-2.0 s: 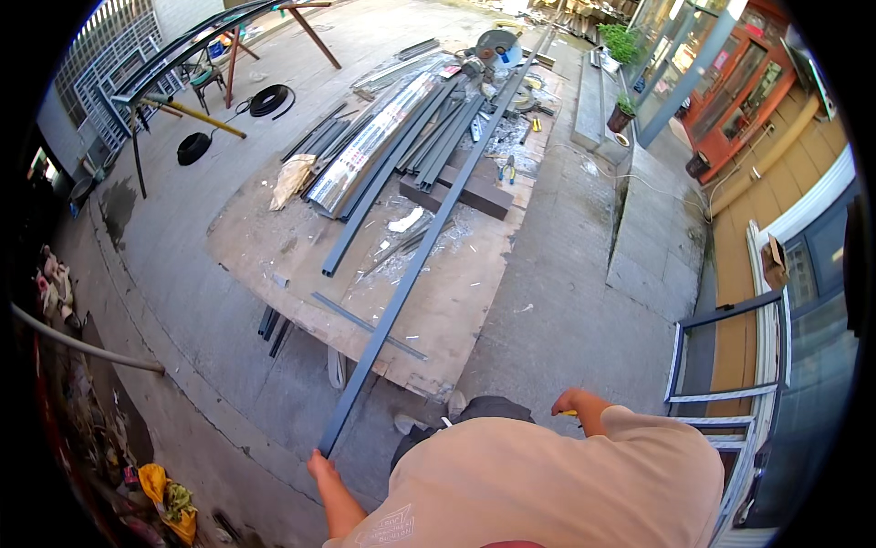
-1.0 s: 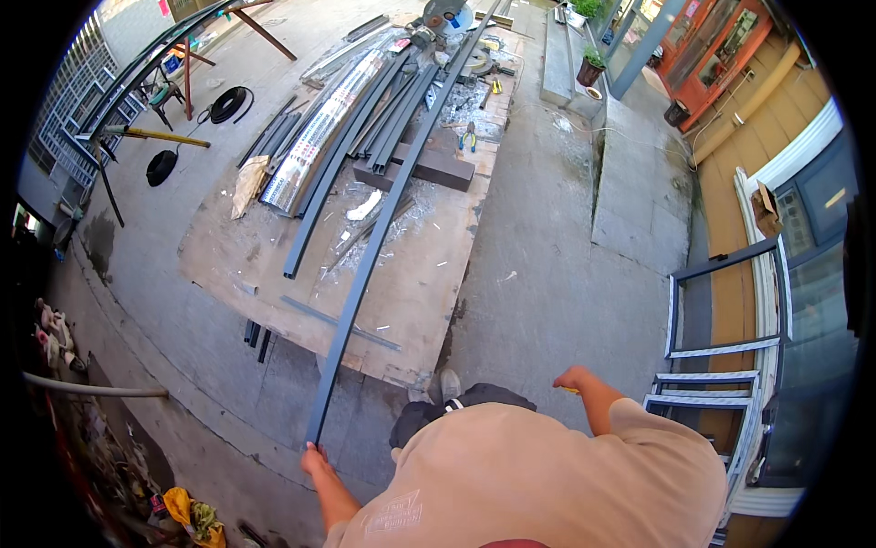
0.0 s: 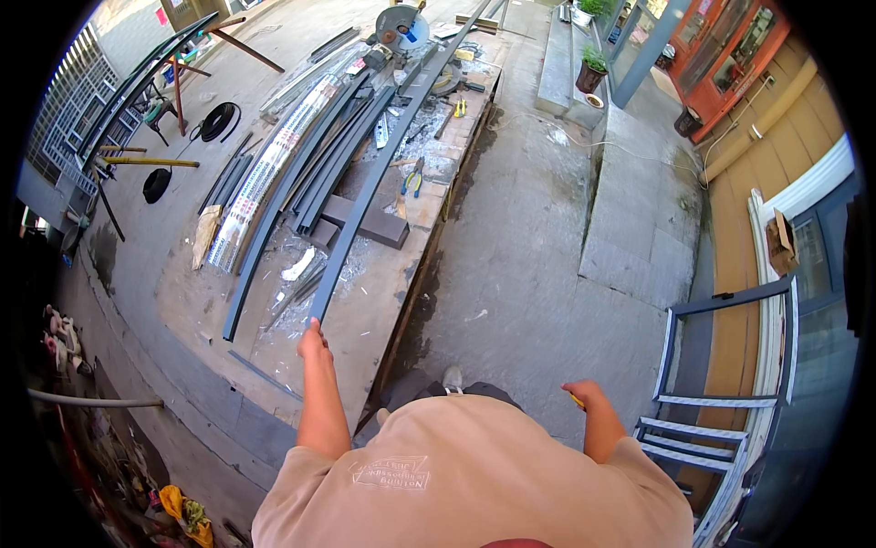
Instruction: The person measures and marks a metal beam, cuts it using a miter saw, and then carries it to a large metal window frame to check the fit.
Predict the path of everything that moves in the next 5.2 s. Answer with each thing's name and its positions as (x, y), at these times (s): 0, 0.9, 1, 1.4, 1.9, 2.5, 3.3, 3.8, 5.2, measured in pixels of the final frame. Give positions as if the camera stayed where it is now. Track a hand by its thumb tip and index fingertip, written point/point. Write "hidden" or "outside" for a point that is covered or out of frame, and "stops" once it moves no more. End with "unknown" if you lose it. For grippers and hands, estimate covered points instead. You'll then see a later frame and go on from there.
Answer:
long gray metal beam: (385, 156) (398, 144) (399, 142) (403, 119) (402, 108) (409, 102) stops
yellow tape measure: (576, 400) (540, 222) (534, 203) (414, 149) hidden hidden hidden hidden hidden
left hand: (314, 318)/(316, 328) (356, 238)/(356, 245) (357, 233)/(356, 240) (369, 218)/(363, 229) (380, 202)/(364, 210) (387, 213)/(365, 210) (384, 219)/(362, 212) stops
right hand: (562, 389)/(573, 397) (554, 241)/(561, 247) (526, 204)/(530, 207) (416, 154)/(394, 149) (400, 156)/(381, 151) stops

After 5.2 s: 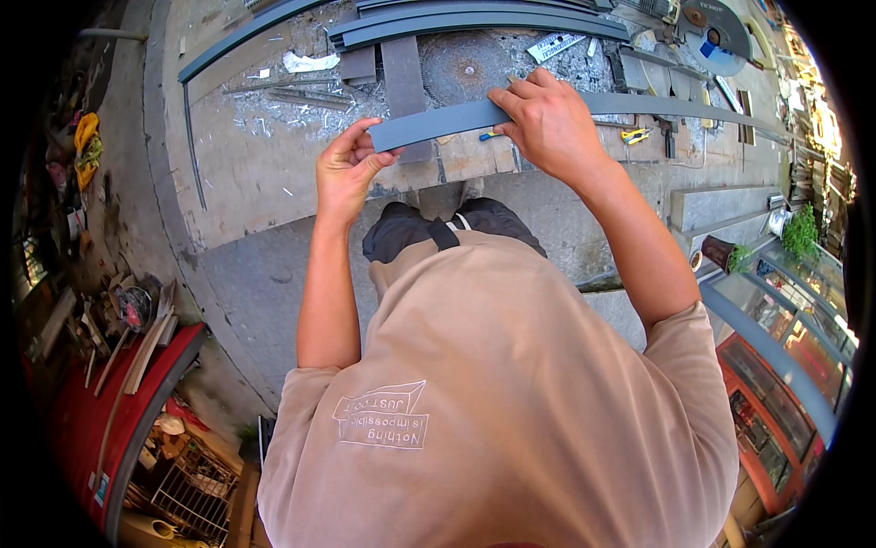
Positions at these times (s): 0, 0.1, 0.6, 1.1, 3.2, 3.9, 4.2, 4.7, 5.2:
left hand: (392, 155)/(379, 121) (392, 155)/(379, 121) (391, 154)/(380, 121) (389, 150)/(376, 118) (381, 149)/(375, 121) (373, 139)/(358, 100) (366, 141)/(352, 103) (360, 144)/(355, 121) (472, 119)/(476, 94)

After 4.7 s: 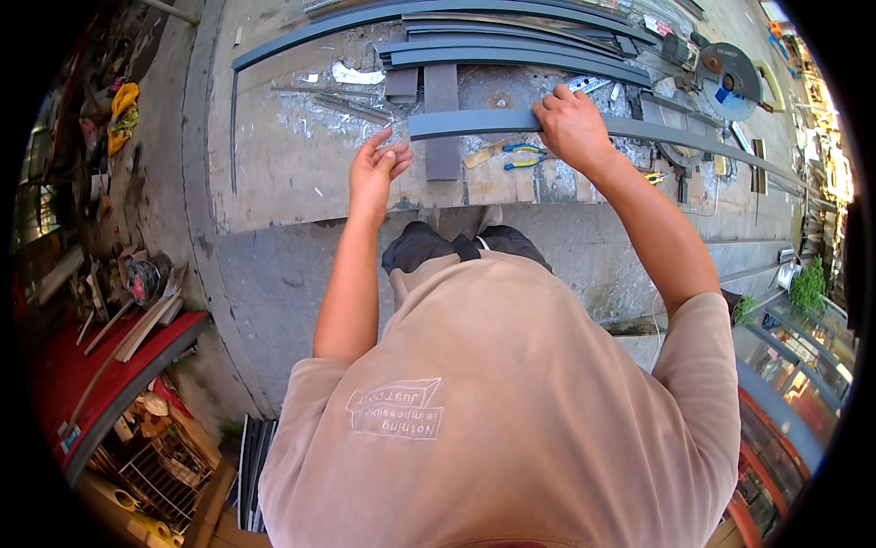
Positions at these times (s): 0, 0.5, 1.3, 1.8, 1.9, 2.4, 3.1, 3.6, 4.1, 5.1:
long gray metal beam: (623, 126) (611, 137) (584, 160) (577, 156) (577, 156) (578, 157) (578, 158) (588, 155) (587, 156) (580, 155)
left hand: (396, 153)/(394, 133) (500, 143)/(506, 120) (499, 168)/(495, 167) (497, 171)/(492, 165) (498, 175)/(492, 166) (501, 176)/(493, 167) (502, 167)/(498, 164) stops
right hand: (549, 125)/(547, 119) (540, 137)/(537, 130) (526, 171)/(518, 158) (520, 167)/(514, 154) (520, 169)/(514, 154) (520, 175)/(513, 153) (528, 176)/(519, 148) (544, 182)/(539, 152) (544, 185)/(544, 156) (589, 149)/(577, 161)

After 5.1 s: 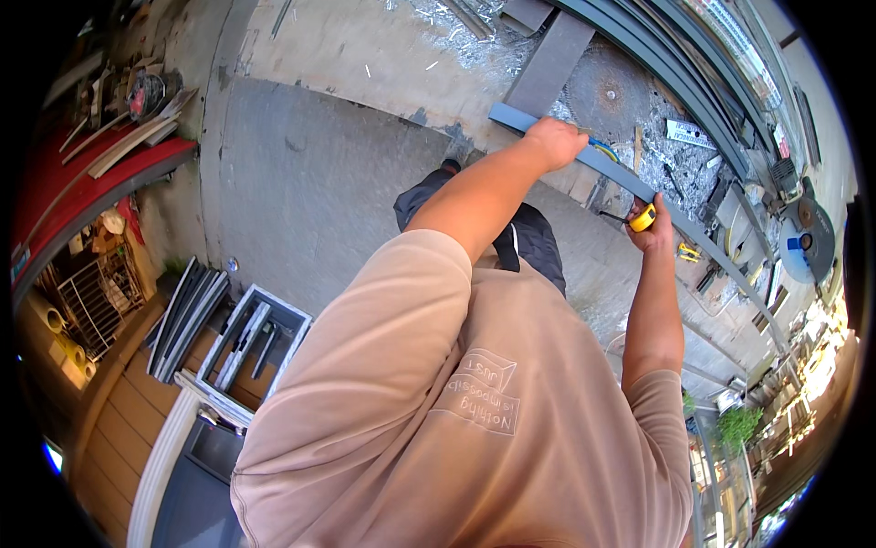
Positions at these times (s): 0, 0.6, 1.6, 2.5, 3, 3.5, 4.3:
long gray metal beam: (652, 196) (649, 193) (702, 242) (721, 251) (723, 236) (708, 208) (709, 184)
yellow tape measure: (642, 218) (647, 220) (657, 233) (648, 210) (589, 148) (551, 149) (660, 176)
left hand: (574, 148)/(574, 144) (576, 145)/(575, 140) (551, 147)/(556, 137) (557, 144)/(581, 118) (575, 113)/(579, 110) (511, 61)/(517, 57) (417, 7)/outside
right hand: (660, 194)/(643, 196) (667, 195)/(645, 193) (680, 215)/(667, 216) (674, 195)/(661, 191) (625, 131)/(606, 129) (578, 117)/(558, 124) (688, 161)/(670, 157)

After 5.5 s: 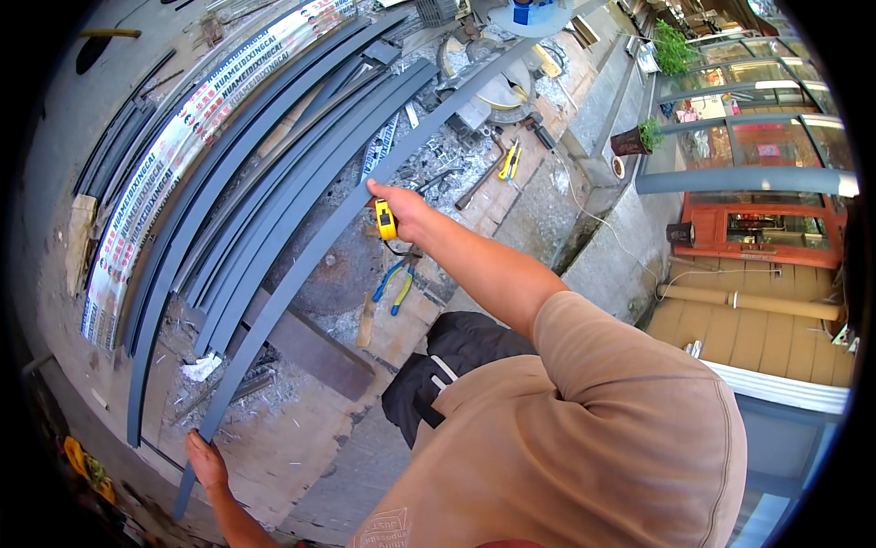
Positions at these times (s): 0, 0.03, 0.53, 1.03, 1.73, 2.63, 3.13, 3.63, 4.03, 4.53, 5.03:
long gray metal beam: (404, 151) (403, 151) (405, 149) (424, 123) (436, 107) (483, 73) (478, 80) stops
yellow tape measure: (386, 219) (385, 219) (382, 220) hidden hidden (547, 53) (546, 49) (541, 55) stops
left hand: (206, 446)/(194, 432) (206, 445)/(194, 431) (207, 442)/(189, 423) (404, 160)/(387, 132) (417, 142)/(404, 135) (404, 156)/(391, 143) (406, 159)/(395, 147) (391, 175)/(378, 162) (404, 165)/(386, 137) (432, 139)/(414, 127) (421, 144)/(412, 132)
right hand: (368, 182)/(365, 196) (368, 182)/(365, 196) (364, 184)/(361, 197) (350, 193)/(345, 196) (327, 218)/(327, 224) (530, 36)/(528, 46) (527, 35)/(530, 41) (523, 40)/(525, 47) stops

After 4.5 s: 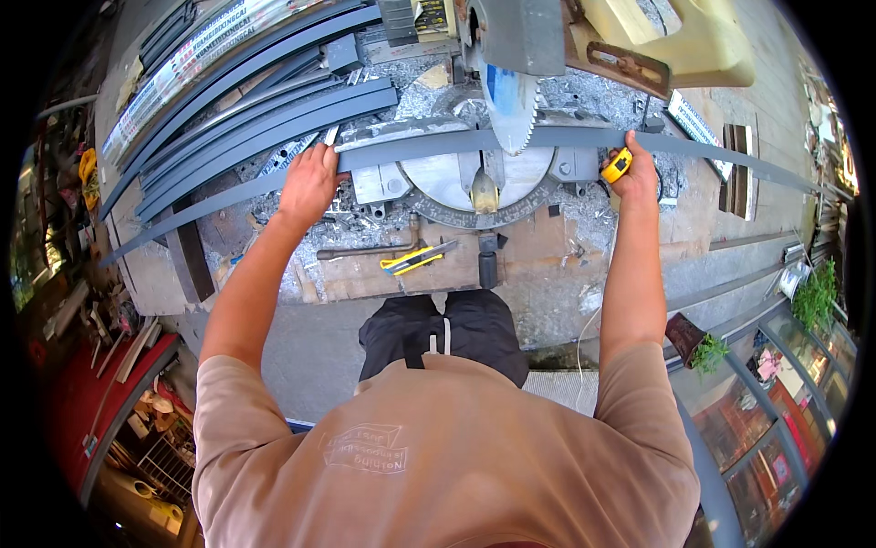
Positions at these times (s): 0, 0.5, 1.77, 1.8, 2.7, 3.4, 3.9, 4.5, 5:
yellow tape measure: (616, 166) (615, 165) (563, 235) stops
miter saw with cream handle: (527, 52) (527, 52) (527, 52) (527, 52) (520, 161) stops
left hand: (345, 176)/(332, 155) (333, 175)/(328, 159) (333, 171)/(329, 157) (333, 170)/(329, 157) (332, 161)/(337, 148) stops
right hand: (628, 129)/(623, 139) (626, 128)/(623, 137) (665, 154)/(670, 143) (697, 136)/(697, 122) (609, 192)/(642, 163) (600, 216)/(631, 191) stops

